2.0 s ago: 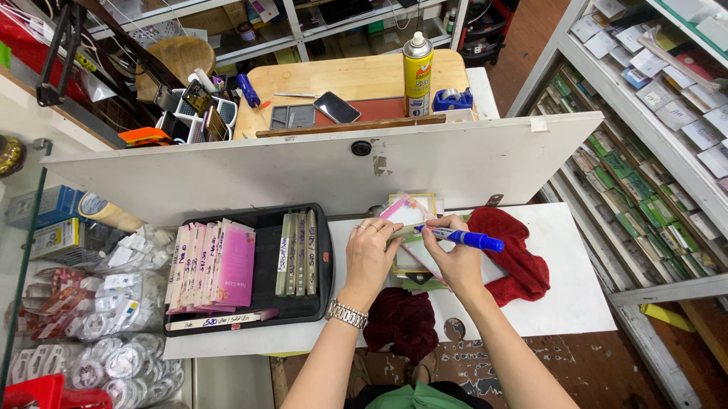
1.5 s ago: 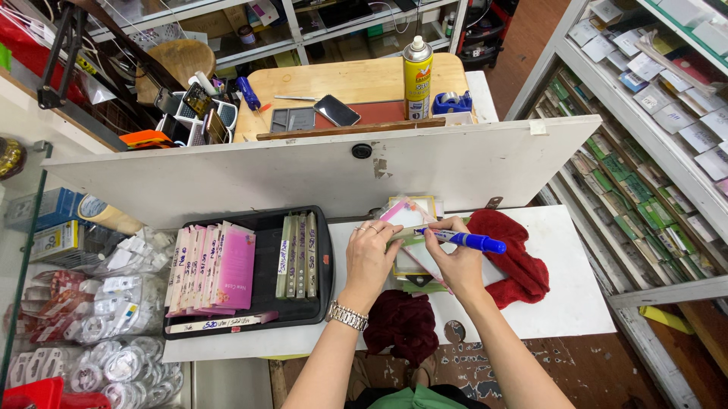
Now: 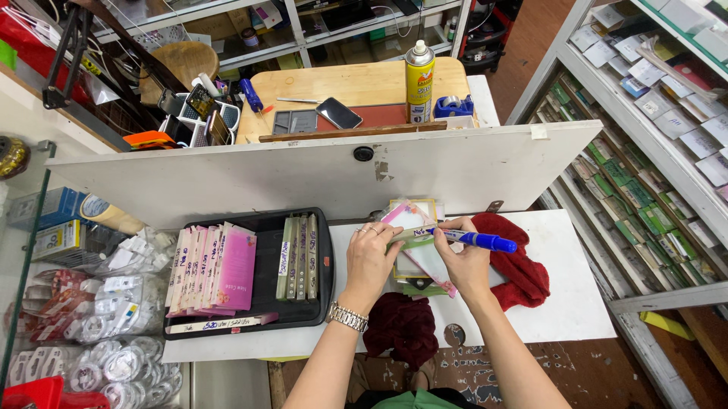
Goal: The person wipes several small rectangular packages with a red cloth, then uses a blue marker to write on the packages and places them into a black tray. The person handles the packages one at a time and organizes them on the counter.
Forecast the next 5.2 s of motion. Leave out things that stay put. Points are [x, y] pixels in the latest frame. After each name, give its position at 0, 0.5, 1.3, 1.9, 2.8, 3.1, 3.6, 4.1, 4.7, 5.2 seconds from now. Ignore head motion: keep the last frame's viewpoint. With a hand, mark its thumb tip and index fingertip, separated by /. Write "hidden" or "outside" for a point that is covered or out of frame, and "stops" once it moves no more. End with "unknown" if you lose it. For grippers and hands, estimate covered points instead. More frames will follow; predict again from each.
blue marker: [475, 239] [474, 237] [479, 238] [482, 233] [452, 237] [450, 236] [469, 239] [351, 246] [334, 252] [383, 246]
green flat package: [415, 234] [416, 233] [418, 233] [412, 235] [411, 233] [412, 231] [400, 227] [254, 243] [277, 238] [288, 237]
left hand: [401, 243]/[399, 230] [401, 244]/[399, 231] [402, 244]/[400, 231] [393, 244]/[390, 218] [393, 247]/[394, 230] [394, 247]/[393, 230] [374, 246]/[368, 232] [256, 266]/[246, 264] [281, 253]/[270, 252] [299, 257]/[277, 252]
right hand: [435, 231]/[441, 229] [436, 231]/[441, 230] [440, 229]/[445, 230] [439, 227]/[445, 222] [414, 232]/[420, 230] [415, 233]/[421, 230] [434, 219]/[441, 212] [327, 232]/[326, 222] [315, 240]/[314, 230] [365, 235]/[367, 222]

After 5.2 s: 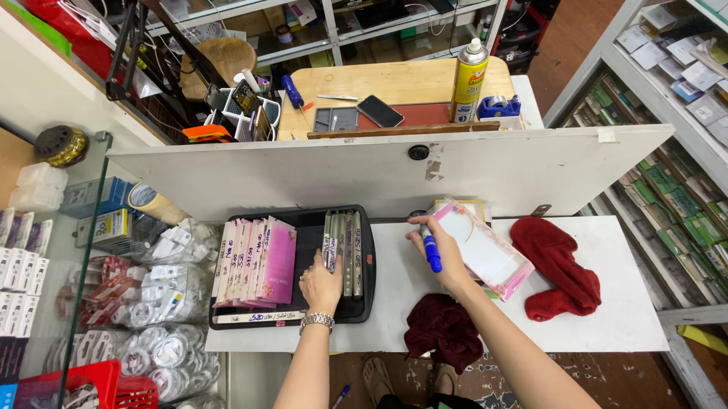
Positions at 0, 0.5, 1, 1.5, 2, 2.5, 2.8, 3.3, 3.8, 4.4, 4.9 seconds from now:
blue marker: [431, 250] [488, 243] [493, 242] [517, 229] [501, 250] [504, 247] [536, 244] [513, 246] [510, 250] [516, 247] [518, 245]
green flat package: [328, 236] [325, 242] [323, 251] [325, 260] stops
pink flat package with white window: [482, 250] [469, 244] [474, 251] [476, 249] [452, 237] [477, 242] [479, 239] [468, 243] stops
left hand: [339, 257]/[316, 252] [331, 262]/[317, 258] [323, 262]/[308, 258] [370, 251]/[364, 243] [422, 225]/[431, 218] [458, 252]/[461, 227] [459, 249]/[458, 233] stops
right hand: [413, 237]/[414, 224] [469, 242]/[486, 218] [481, 237]/[489, 218] [486, 232]/[494, 213] [463, 249]/[476, 222] [497, 240]/[484, 226] [497, 231]/[490, 219] [473, 241]/[478, 239] [471, 245]/[477, 243] [477, 240]/[481, 239] [481, 239]/[486, 237]

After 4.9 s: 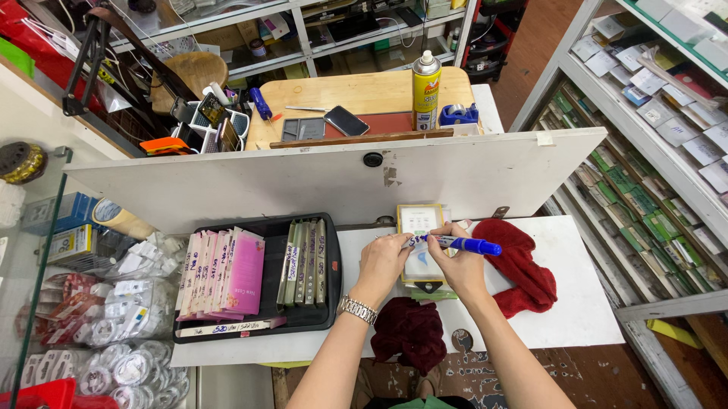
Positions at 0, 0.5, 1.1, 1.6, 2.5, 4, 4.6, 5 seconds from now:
blue marker: [464, 244] [477, 240] [484, 237] [478, 239] [480, 241] [379, 238] [268, 262] [264, 266]
pink flat package with white window: [417, 241] [420, 240] [424, 236] [423, 239] [424, 238] [302, 214] [249, 245] [246, 252]
left hand: [412, 249]/[411, 236] [411, 249]/[410, 235] [410, 247]/[409, 235] [411, 249]/[410, 236] [411, 250]/[411, 236] [283, 245]/[276, 235] [233, 270]/[226, 270] [237, 280]/[230, 279]
right hand: [430, 239]/[435, 237] [441, 234]/[446, 232] [448, 230]/[455, 227] [442, 233]/[448, 231] [446, 234]/[453, 234] [357, 224]/[359, 212] [258, 269]/[259, 254] [254, 273]/[257, 262]

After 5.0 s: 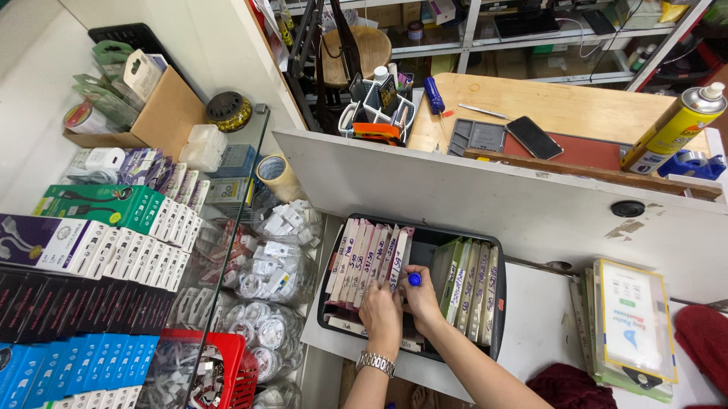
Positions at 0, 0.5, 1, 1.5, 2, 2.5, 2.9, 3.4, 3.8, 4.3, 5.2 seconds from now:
blue marker: [414, 278] [420, 279] [654, 315] outside outside outside outside outside outside outside [727, 330]
pink flat package with white window: [399, 258] [406, 261] [418, 288] stops
yellow-edged clear package: [634, 320] [634, 320] [632, 321] [659, 307] [630, 299] [656, 318] [658, 329] [671, 333] [676, 330] [667, 325] [637, 320]
left hand: [396, 290]/[388, 286] [407, 280]/[394, 264] [600, 311]/[576, 303] [648, 336]/[639, 317] [598, 301]/[595, 295] [653, 336]/[633, 281] [653, 338]/[653, 315] [643, 342]/[645, 324] [654, 346]/[642, 319] [648, 342]/[636, 317] [649, 341]/[638, 316]
right hand: [403, 282]/[407, 272] [413, 278]/[412, 264] [650, 313]/[658, 293] [713, 315]/outside [702, 321]/[700, 301] [700, 327]/outside [718, 344]/[727, 318] outside outside outside/[726, 333] [675, 324]/[682, 328]

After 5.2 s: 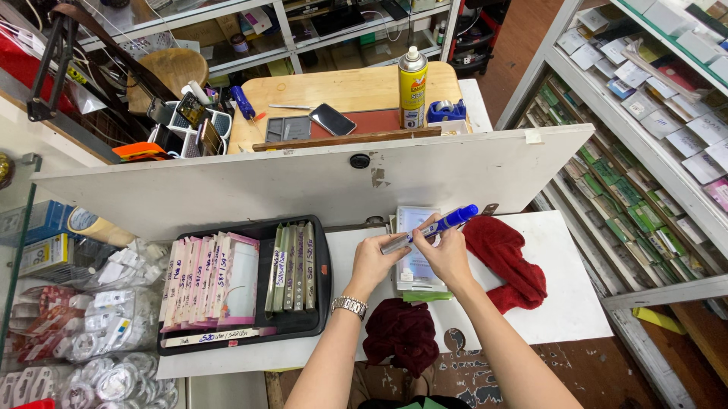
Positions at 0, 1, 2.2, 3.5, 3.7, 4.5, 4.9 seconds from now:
blue marker: [445, 223] [466, 216] [463, 216] [486, 208] [476, 213] stops
yellow-edged clear package: [407, 239] [412, 235] [427, 231] stops
left hand: [409, 252]/[403, 235] [408, 251]/[403, 236] [424, 247]/[418, 233] unknown
right hand: [415, 231]/[423, 232] [430, 218]/[436, 223] [431, 223]/[439, 224] [451, 211]/[457, 215] [443, 218]/[451, 222] [446, 217]/[454, 221] [448, 217]/[456, 224]

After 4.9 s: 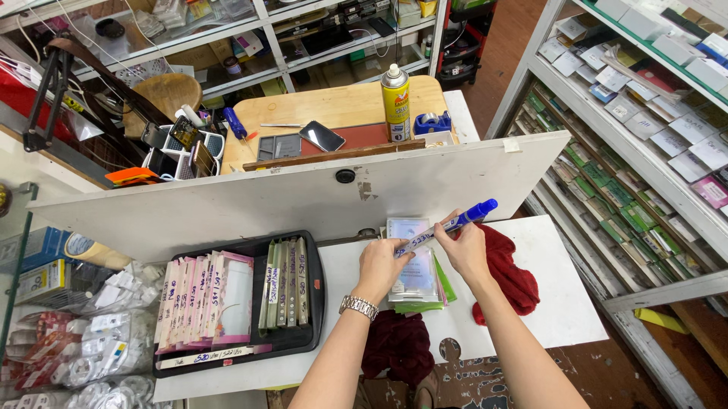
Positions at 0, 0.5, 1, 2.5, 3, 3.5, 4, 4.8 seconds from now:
blue marker: [466, 217] [469, 216] [482, 209] [317, 271] [318, 273] [325, 270] [320, 278] [337, 265]
yellow-edged clear package: [420, 239] [420, 239] [434, 237] [266, 283] [264, 269] [251, 270] [264, 257] [253, 264]
left hand: [412, 255]/[407, 242] [413, 256]/[407, 242] [421, 255]/[413, 241] [247, 277]/[261, 284] [271, 274]/[255, 267] [256, 270]/[240, 273] [280, 273]/[256, 260] [273, 266]/[240, 261]
right hand: [435, 225]/[444, 231] [437, 222]/[445, 228] [452, 221]/[457, 223] [305, 268]/[305, 257] [305, 276]/[303, 264] [313, 268]/[312, 255] [307, 284]/[307, 272] [323, 265]/[325, 254]

